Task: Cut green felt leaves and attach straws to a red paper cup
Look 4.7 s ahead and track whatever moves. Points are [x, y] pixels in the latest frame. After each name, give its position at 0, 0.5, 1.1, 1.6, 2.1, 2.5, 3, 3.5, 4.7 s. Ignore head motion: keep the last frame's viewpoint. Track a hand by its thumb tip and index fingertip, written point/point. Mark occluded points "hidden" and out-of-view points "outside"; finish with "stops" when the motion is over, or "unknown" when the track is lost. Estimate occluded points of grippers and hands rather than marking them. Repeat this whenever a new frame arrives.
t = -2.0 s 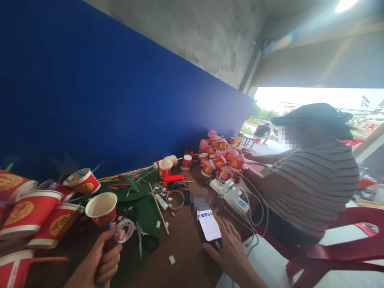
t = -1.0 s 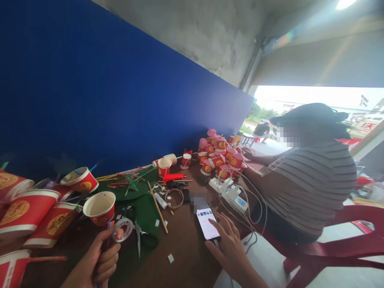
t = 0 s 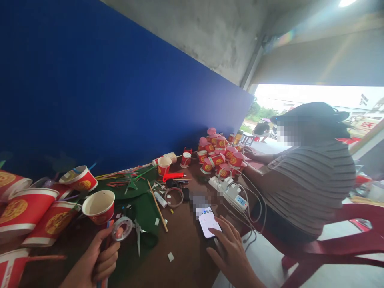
right hand: [210, 246]/[209, 231] [207, 244]/[207, 224] [210, 238]/[216, 213] [208, 235]/[214, 212] [205, 238]/[207, 217] [211, 238]/[215, 218] [214, 244]/[215, 226] [213, 239]/[216, 220] [216, 239]/[218, 224]

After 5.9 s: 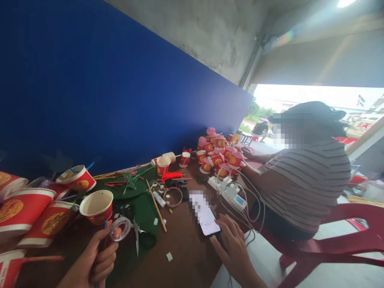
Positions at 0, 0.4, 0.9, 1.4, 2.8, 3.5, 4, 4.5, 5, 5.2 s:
right hand: [213, 237]/[214, 223] [213, 233]/[212, 221] [208, 228]/[209, 214] [205, 234]/[206, 214] [208, 232]/[214, 210] [207, 242]/[206, 227] [203, 234]/[204, 221] [209, 244]/[207, 232] [211, 238]/[210, 224] [210, 241]/[208, 229]

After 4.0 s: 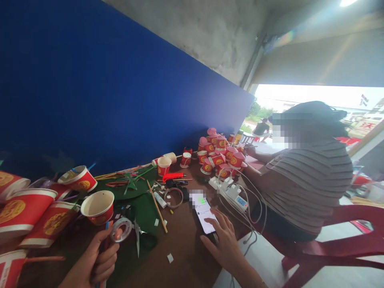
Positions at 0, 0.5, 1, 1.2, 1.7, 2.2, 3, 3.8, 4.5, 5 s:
right hand: [204, 236]/[205, 223] [210, 246]/[208, 233] [212, 239]/[211, 225] [211, 243]/[209, 231] [212, 240]/[210, 225] [212, 241]/[209, 229] [205, 236]/[204, 222] [209, 233]/[209, 224] [205, 235]/[204, 220] [207, 237]/[206, 224]

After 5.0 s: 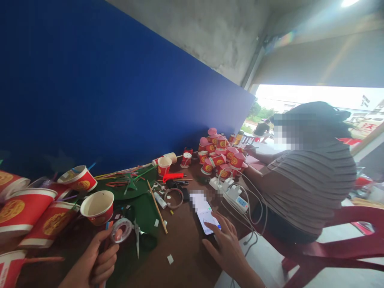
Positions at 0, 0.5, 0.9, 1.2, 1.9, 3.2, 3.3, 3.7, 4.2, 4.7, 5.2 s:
right hand: [207, 238]/[206, 225] [215, 230]/[214, 222] [212, 228]/[213, 216] [209, 230]/[209, 217] [207, 232]/[205, 222] [207, 231]/[206, 219] [206, 232]/[204, 218] [207, 233]/[205, 220] [206, 236]/[205, 222] [210, 232]/[207, 223] [210, 234]/[207, 225]

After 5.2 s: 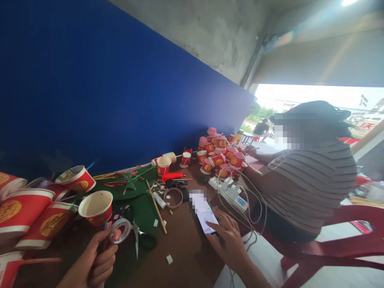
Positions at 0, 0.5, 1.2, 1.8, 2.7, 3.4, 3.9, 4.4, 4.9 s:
right hand: [210, 234]/[207, 225] [211, 228]/[209, 216] [208, 235]/[205, 222] [209, 236]/[206, 225] [213, 231]/[210, 227] [208, 232]/[205, 224] [212, 229]/[210, 222] [208, 228]/[205, 218] [209, 231]/[205, 224]

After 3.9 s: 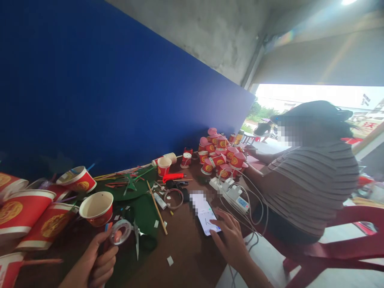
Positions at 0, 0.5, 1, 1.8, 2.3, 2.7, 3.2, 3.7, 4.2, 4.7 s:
right hand: [213, 230]/[210, 222] [208, 229]/[206, 219] [209, 232]/[206, 225] [212, 232]/[209, 227] [207, 234]/[204, 224] [210, 229]/[207, 224] [216, 223]/[213, 215] [218, 223]/[213, 212] [211, 225]/[207, 214] [205, 228]/[201, 216]

